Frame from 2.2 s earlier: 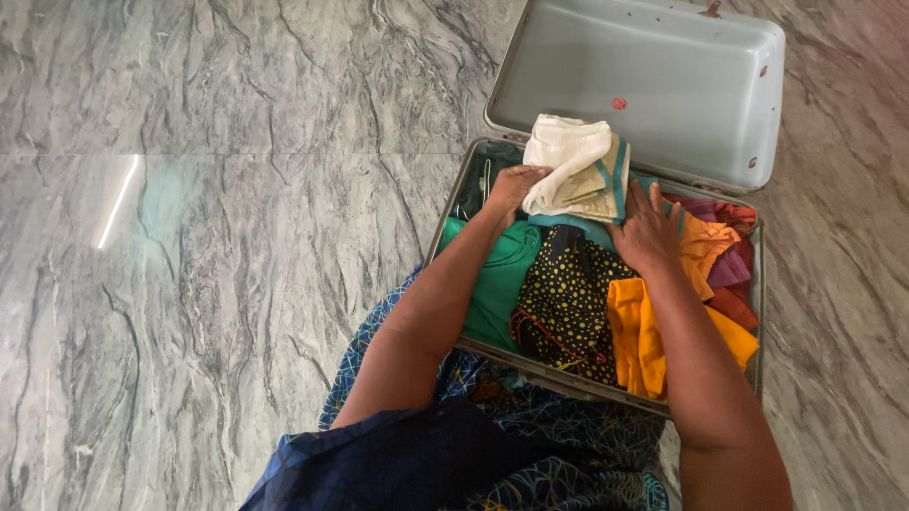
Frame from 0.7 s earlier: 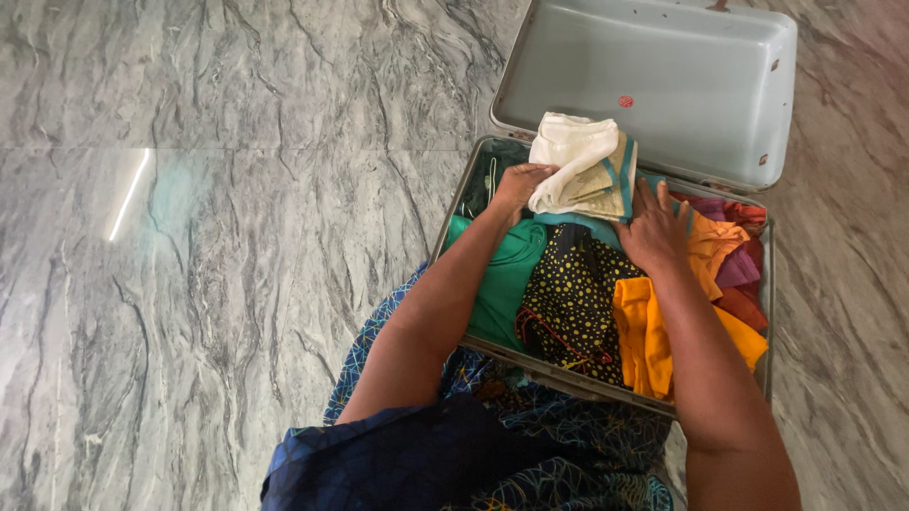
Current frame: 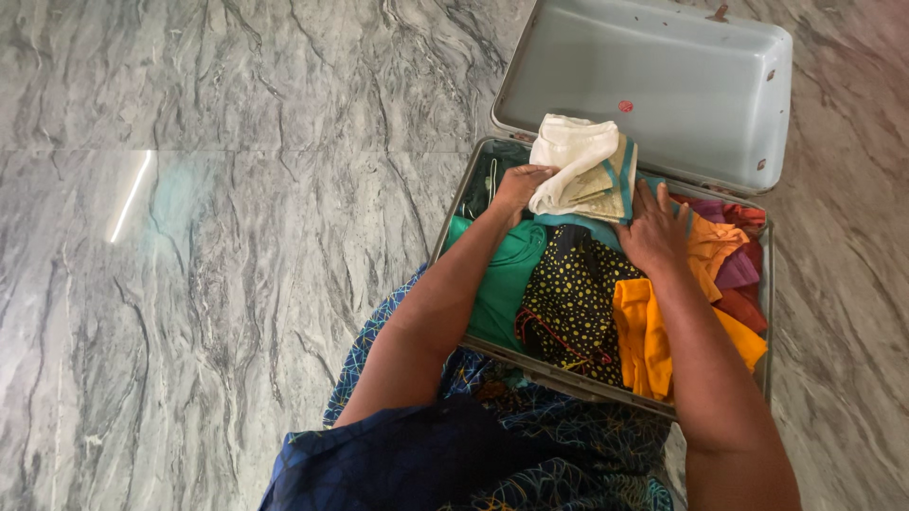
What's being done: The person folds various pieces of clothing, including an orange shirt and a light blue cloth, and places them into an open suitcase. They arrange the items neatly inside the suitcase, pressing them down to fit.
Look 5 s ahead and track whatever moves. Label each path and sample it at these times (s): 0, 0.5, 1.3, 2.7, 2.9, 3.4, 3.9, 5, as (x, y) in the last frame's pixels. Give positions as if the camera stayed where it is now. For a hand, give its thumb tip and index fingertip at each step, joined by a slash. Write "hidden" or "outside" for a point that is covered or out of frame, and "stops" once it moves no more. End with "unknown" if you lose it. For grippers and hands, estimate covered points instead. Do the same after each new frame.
white cloth with teal border: (582, 168) (583, 166) (581, 166) (513, 210) (507, 228) (513, 260) (516, 267) (509, 278)
left hand: (552, 170)/(559, 172) (551, 171)/(559, 172) (562, 179)/(559, 161) (544, 256)/(506, 221) (529, 273)/(495, 241) (535, 322)/(508, 275) (525, 296)/(520, 262) (532, 336)/(522, 250)

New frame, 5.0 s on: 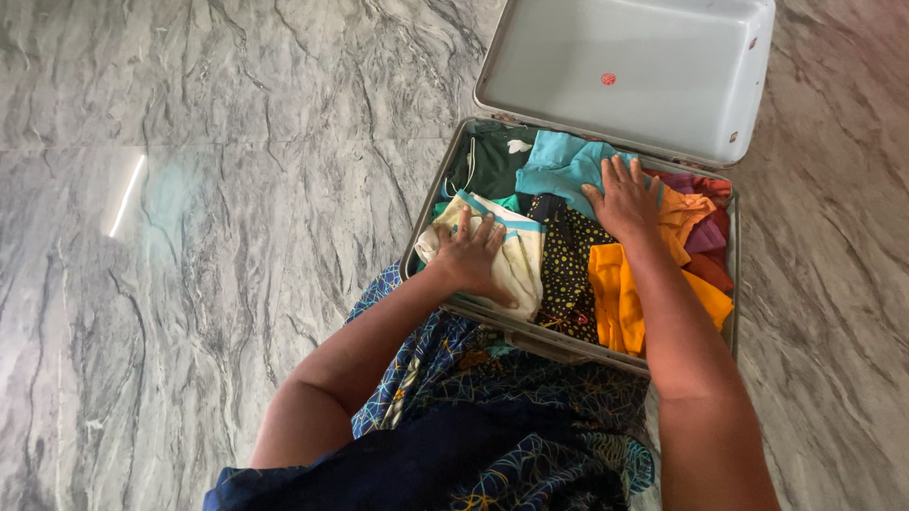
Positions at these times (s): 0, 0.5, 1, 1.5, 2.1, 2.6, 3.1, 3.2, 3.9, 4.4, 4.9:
left hand: (511, 309)/(501, 226) (522, 289)/(506, 207) (562, 281)/(543, 203) (580, 224)/(541, 190) (584, 180)/(579, 154) (585, 182)/(561, 142) (576, 178)/(556, 140) (572, 177)/(554, 138) (556, 168)/(540, 133) stops
right hand: (585, 187)/(606, 160) (584, 186)/(608, 158) (586, 185)/(608, 157) (586, 186)/(609, 157) (588, 185)/(609, 155) (591, 186)/(611, 154) (612, 178)/(639, 146) (615, 177)/(642, 146) (653, 169)/(690, 142) (648, 171)/(686, 143) (659, 164)/(686, 145)

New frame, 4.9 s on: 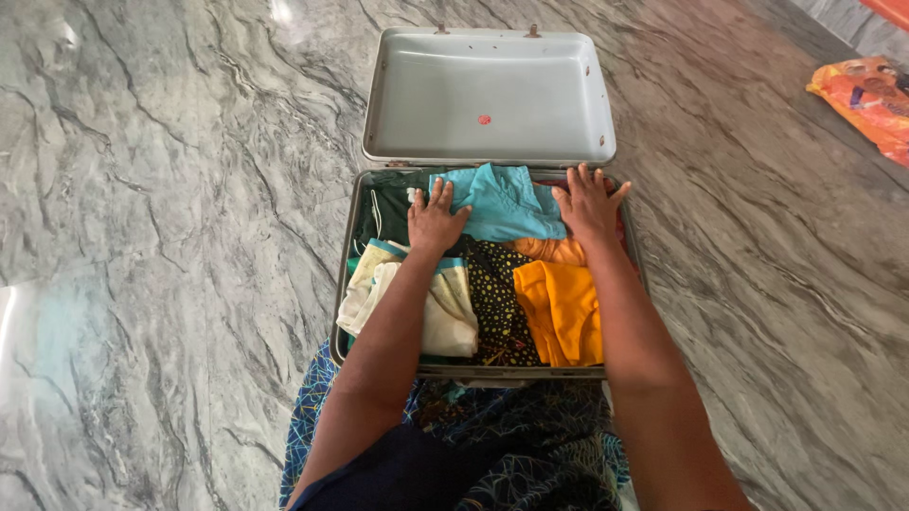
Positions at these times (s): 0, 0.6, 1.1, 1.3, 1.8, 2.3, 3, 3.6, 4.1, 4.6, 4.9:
right hand: (556, 189)/(573, 169) (484, 223)/(490, 175) (472, 238)/(474, 199) (473, 239)/(476, 199) (472, 235)/(477, 200) (479, 227)/(490, 194) (494, 219)/(511, 186) (515, 209)/(534, 178) (524, 207)/(546, 176) (525, 207)/(545, 176) (532, 201)/(546, 178)

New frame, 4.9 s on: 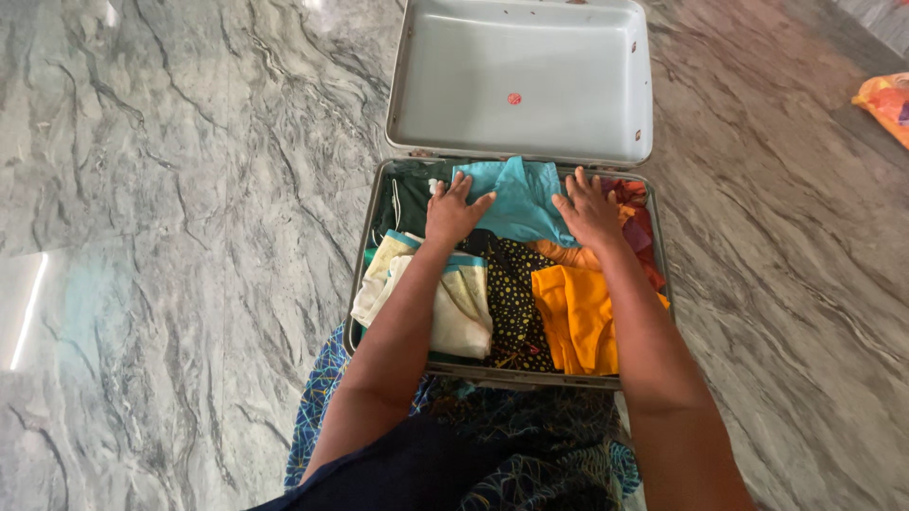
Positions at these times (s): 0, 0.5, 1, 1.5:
grey suitcase lid: (520, 77) (520, 77) (530, 43) (528, 32)
left hand: (491, 199)/(467, 177) (466, 172)/(449, 160) (418, 123)/(388, 106) (395, 93)/(395, 94)
right hand: (554, 199)/(570, 177) (572, 170)/(590, 154) (639, 123)/(655, 125) (654, 119)/(646, 126)

